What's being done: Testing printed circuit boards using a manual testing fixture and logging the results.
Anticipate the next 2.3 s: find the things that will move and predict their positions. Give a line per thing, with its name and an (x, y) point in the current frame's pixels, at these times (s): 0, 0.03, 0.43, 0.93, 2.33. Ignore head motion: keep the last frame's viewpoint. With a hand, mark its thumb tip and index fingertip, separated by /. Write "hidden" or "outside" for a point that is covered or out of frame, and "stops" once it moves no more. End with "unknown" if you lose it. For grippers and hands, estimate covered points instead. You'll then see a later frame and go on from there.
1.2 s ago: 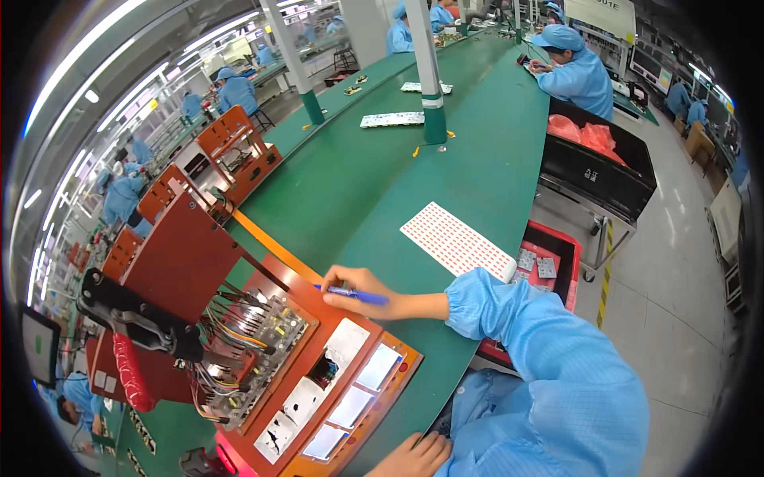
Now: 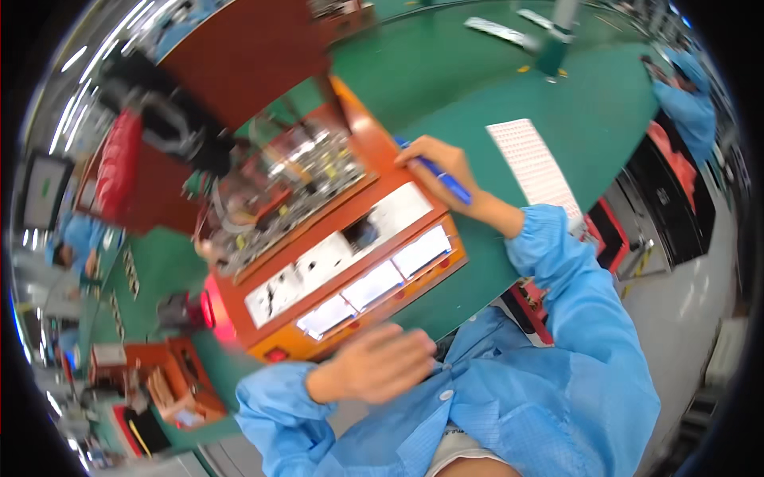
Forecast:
blue pen: (438, 173) (436, 172) (436, 170) (444, 165) (400, 171)
red-handled clamp lever: (117, 162) (117, 162) (141, 146) hidden hidden
left hand: (406, 375)/(418, 365) (389, 368)/(394, 357) (166, 173)/(134, 125) (89, 115)/(95, 83) (233, 264)/(218, 268)
right hand: (407, 166)/(400, 165) (413, 163)/(405, 161) (414, 160)/(407, 158) (419, 155)/(411, 154) (373, 191)/(374, 164)

